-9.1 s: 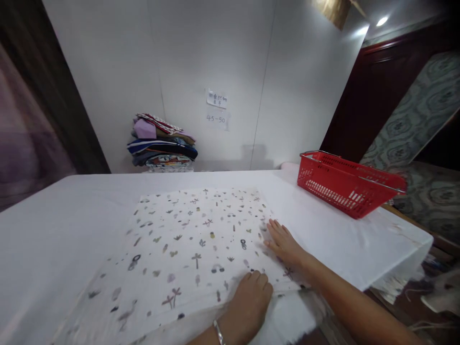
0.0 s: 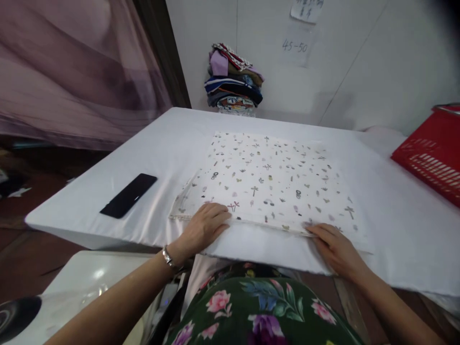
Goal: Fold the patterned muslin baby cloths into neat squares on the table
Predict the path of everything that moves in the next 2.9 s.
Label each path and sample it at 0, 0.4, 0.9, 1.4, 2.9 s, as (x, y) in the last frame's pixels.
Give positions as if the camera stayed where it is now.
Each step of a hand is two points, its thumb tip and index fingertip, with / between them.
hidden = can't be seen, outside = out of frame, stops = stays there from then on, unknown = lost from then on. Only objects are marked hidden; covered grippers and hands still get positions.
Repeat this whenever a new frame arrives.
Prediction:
left hand: (227, 224)/(231, 218) (234, 215)/(238, 215) (235, 212)/(236, 212) (233, 212)/(239, 210) (248, 223)/(250, 225)
right hand: (316, 237)/(306, 229) (316, 233)/(305, 227) (306, 240)/(301, 229) (308, 228)/(305, 229) (303, 233)/(296, 224)

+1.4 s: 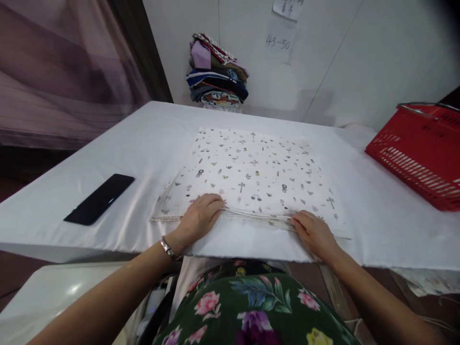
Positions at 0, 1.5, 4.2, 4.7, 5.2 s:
left hand: (220, 210)/(226, 208) (236, 221)/(237, 222) (163, 214)/(179, 200) unknown
right hand: (293, 220)/(291, 222) (289, 226)/(282, 217) unknown

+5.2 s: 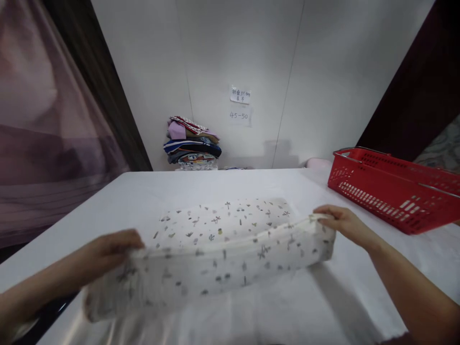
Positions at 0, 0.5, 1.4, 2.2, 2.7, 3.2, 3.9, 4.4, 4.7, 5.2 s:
white patterned muslin cloth: (219, 254) (224, 231) (226, 229) (228, 232) (236, 226) (239, 227) (227, 233) (225, 235) stops
left hand: (133, 258)/(142, 257) (173, 204)/(179, 202) (180, 203)/(184, 200) unknown
right hand: (318, 219)/(315, 212) (283, 193)/(283, 190) (279, 194)/(277, 192) (281, 197)/(285, 191) unknown

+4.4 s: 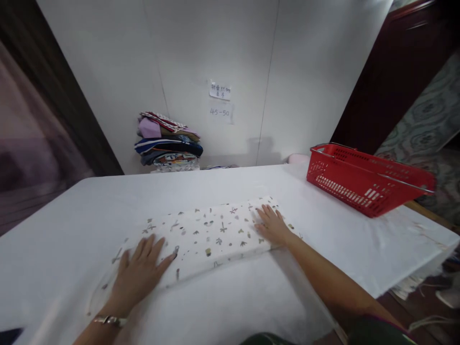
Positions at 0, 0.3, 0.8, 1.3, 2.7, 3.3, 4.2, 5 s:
white patterned muslin cloth: (207, 240) (207, 240) (208, 241) (208, 243) (224, 242) (225, 245) (217, 244) (224, 245)
left hand: (165, 258)/(169, 243) (152, 268)/(167, 258) (174, 231)/(167, 218) (182, 228)/(175, 216) (95, 321)/(91, 320) (95, 319)/(86, 323) (172, 284)/(164, 262) (118, 272)/(110, 264)
right hand: (256, 225)/(257, 211) (260, 227)/(262, 216) (242, 211)/(245, 201) unknown

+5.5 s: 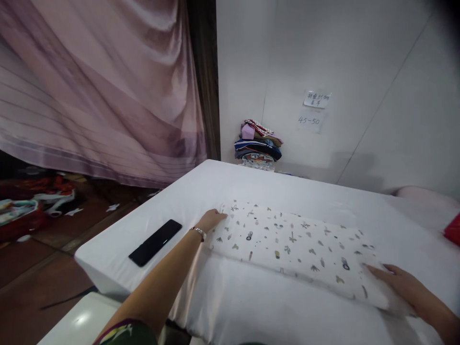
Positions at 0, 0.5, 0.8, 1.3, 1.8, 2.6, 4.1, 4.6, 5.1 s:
white patterned muslin cloth: (292, 243) (347, 267) (356, 264) (346, 263) (336, 260) (342, 262) (352, 263) (350, 264) (347, 263)
left hand: (227, 215)/(221, 218) (274, 247)/(267, 247) (269, 239)/(268, 241) (268, 243)/(268, 232) (269, 237)/(262, 226) (264, 231)/(265, 230) (272, 225)/(275, 223) (274, 225)/(276, 221) (280, 223)/(280, 220)

